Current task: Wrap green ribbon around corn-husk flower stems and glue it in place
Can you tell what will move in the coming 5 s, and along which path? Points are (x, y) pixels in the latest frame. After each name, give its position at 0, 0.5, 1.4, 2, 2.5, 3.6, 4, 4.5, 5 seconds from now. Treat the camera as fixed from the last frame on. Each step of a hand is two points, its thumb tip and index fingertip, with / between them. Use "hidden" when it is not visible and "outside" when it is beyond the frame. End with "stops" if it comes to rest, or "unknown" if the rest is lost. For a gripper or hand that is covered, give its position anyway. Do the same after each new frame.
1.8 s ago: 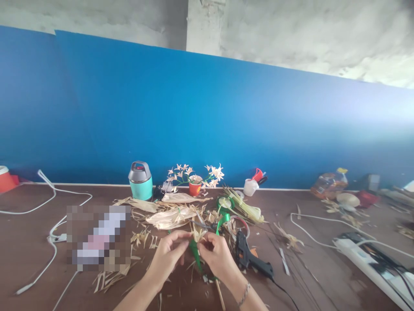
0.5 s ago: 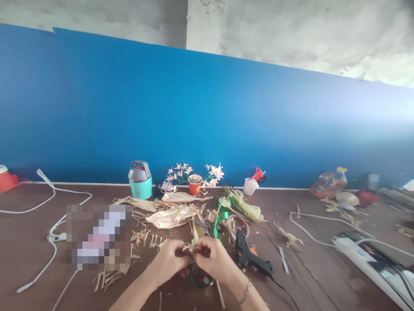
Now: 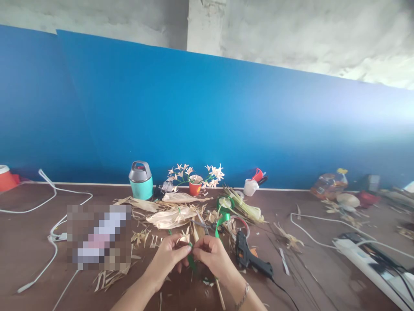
corn-husk flower on a stem: (186, 238) (185, 236) (184, 235) (186, 236) (183, 237) (189, 236) (190, 233) (184, 228) (181, 228)
green ribbon: (192, 261) (192, 259) (191, 256) (194, 262) (187, 263) (189, 269) (189, 265) stops
left hand: (193, 247)/(190, 249) (191, 242)/(188, 250) (192, 241)/(185, 250) (192, 242)/(188, 250) (189, 244)/(182, 255) (193, 242)/(191, 250) (190, 243)/(191, 245) (185, 238)/(182, 246) (183, 240)/(182, 244)
right hand: (193, 251)/(194, 253) (193, 244)/(194, 251) (197, 246)/(195, 253) (196, 245)/(192, 248) (193, 248)/(189, 256) (190, 241)/(189, 248) (187, 240)/(190, 250) (184, 235)/(186, 237) (188, 235)/(195, 239)

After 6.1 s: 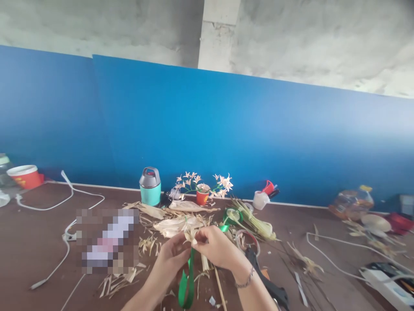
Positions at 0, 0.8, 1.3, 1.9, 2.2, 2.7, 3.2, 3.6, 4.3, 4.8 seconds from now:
corn-husk flower on a stem: (190, 237) (190, 240) (189, 242) (190, 242) (187, 240) (189, 243) (189, 246) (187, 243) (185, 240) (184, 237)
green ribbon: (188, 281) (195, 273) (196, 275) (198, 274) (199, 268) (200, 270) (200, 272) (198, 266) (198, 247) (198, 252)
left hand: (197, 249)/(197, 236) (194, 253)/(192, 256) (194, 256)/(187, 267) (196, 256)/(188, 262) (192, 253)/(184, 257) (194, 259)/(186, 258) (191, 259)/(188, 262) (194, 253)/(187, 259) (185, 247)/(190, 246) (184, 246)/(186, 250)
right hand: (196, 244)/(201, 251) (193, 249)/(200, 254) (194, 253)/(194, 257) (194, 253)/(194, 257) (187, 250)/(189, 249) (190, 252)/(189, 253) (189, 256)/(190, 256) (187, 252)/(194, 253) (197, 227)/(194, 236) (196, 237)/(196, 243)

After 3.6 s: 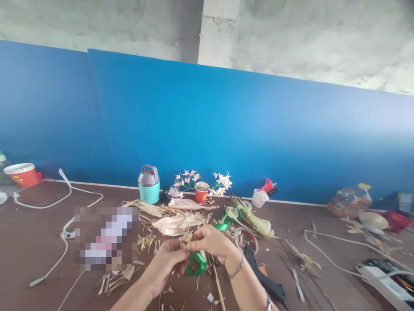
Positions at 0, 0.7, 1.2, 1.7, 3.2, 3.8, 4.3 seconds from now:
corn-husk flower on a stem: (186, 240) (184, 237) (182, 235) (180, 234) (188, 240) (185, 234) (177, 232)
green ribbon: (197, 263) (196, 245) (196, 250) (196, 252) (200, 263) (200, 259) (197, 255)
left hand: (193, 250)/(186, 256) (184, 245)/(189, 244) (183, 243)/(185, 247) (187, 238)/(183, 250) (194, 248)/(187, 258) (191, 244)/(184, 252) (184, 236)/(180, 244)
right hand: (186, 249)/(192, 250) (196, 224)/(193, 233) (194, 235)/(195, 241) (186, 238)/(183, 236) (196, 253)/(198, 254) (190, 244)/(189, 244) (186, 240)/(188, 242)

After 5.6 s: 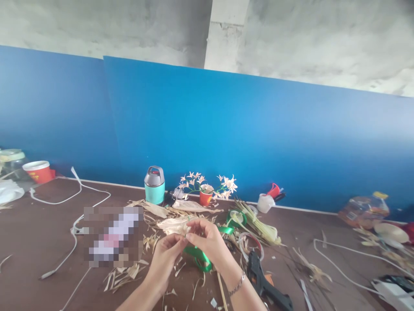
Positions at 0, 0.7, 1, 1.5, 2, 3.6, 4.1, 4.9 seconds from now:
corn-husk flower on a stem: (184, 232) (187, 234) (188, 234) (188, 235) (187, 236) (194, 241) stops
green ribbon: (199, 257) (197, 255) (198, 252) (196, 252) (196, 255) (201, 251) (202, 246) (202, 246)
black hot glue gun: (263, 281) (263, 281) (263, 281) (263, 281) (263, 281) (218, 261) (216, 263) (216, 265)
left hand: (189, 237)/(185, 247) (194, 240)/(191, 248) (194, 240)/(192, 247) (194, 240)/(194, 247) (193, 241)/(192, 252) (200, 247)/(198, 258) stops
right hand: (189, 234)/(187, 227) (193, 237)/(190, 237) (195, 235)/(191, 237) (198, 236)/(191, 238) (197, 239)/(191, 243) (214, 268)/(215, 267) (210, 271)/(212, 268) (212, 271)/(213, 277)

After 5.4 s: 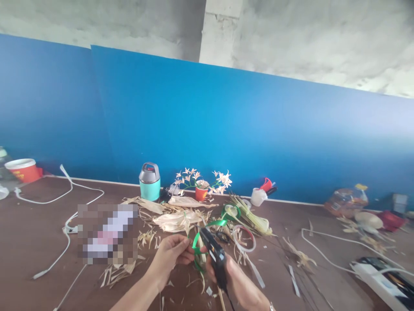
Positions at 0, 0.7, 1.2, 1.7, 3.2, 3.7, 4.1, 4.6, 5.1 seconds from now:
black hot glue gun: (215, 252) (216, 256) (216, 255) (216, 255) (217, 249) (216, 249) (216, 249) (216, 249) (239, 241)
left hand: (193, 238)/(191, 248) (196, 242)/(193, 253) (196, 242)/(193, 254) (196, 242)/(193, 255) (197, 243)/(193, 255) (197, 243)/(193, 256) (197, 243)/(193, 256) (197, 243)/(194, 255) (188, 234)/(185, 246)
right hand: (225, 260)/(206, 256) (229, 253)/(208, 269) (228, 252)/(208, 269) (228, 253)/(208, 268) (207, 258)/(208, 261) (203, 258)/(206, 263) (202, 259)/(204, 262) (202, 260)/(208, 268) (245, 257)/(244, 244)

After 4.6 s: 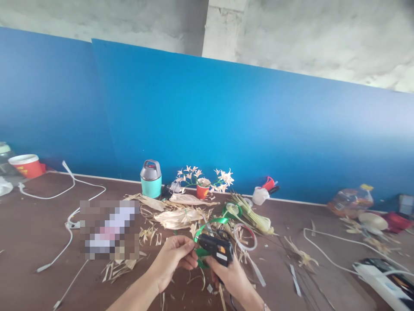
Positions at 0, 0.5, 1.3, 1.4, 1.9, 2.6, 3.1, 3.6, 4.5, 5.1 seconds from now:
corn-husk flower on a stem: (193, 235) (186, 226) (185, 225) (185, 225) (192, 232) stops
green ribbon: (198, 241) (197, 247) (193, 248) (193, 248) (198, 255) (198, 261) (198, 260) (198, 261) (199, 257) (199, 252)
black hot glue gun: (217, 248) (240, 239) (260, 255) stops
left hand: (198, 241)/(194, 253) (189, 232)/(186, 243) (187, 231)/(183, 245) (187, 231)/(184, 246) (193, 238)/(190, 248) (195, 241)/(191, 250) (196, 241)/(191, 251) (196, 241)/(191, 251) (196, 241)/(193, 250) (193, 240)/(195, 247)
right hand: (203, 258)/(208, 265) (246, 256)/(245, 243) (207, 260)/(199, 259) (208, 258)/(200, 258) (204, 229)/(207, 232) (198, 232)/(198, 234) (199, 232)/(198, 235) (199, 232)/(198, 236) (199, 235)/(201, 230) (196, 238)/(194, 241)

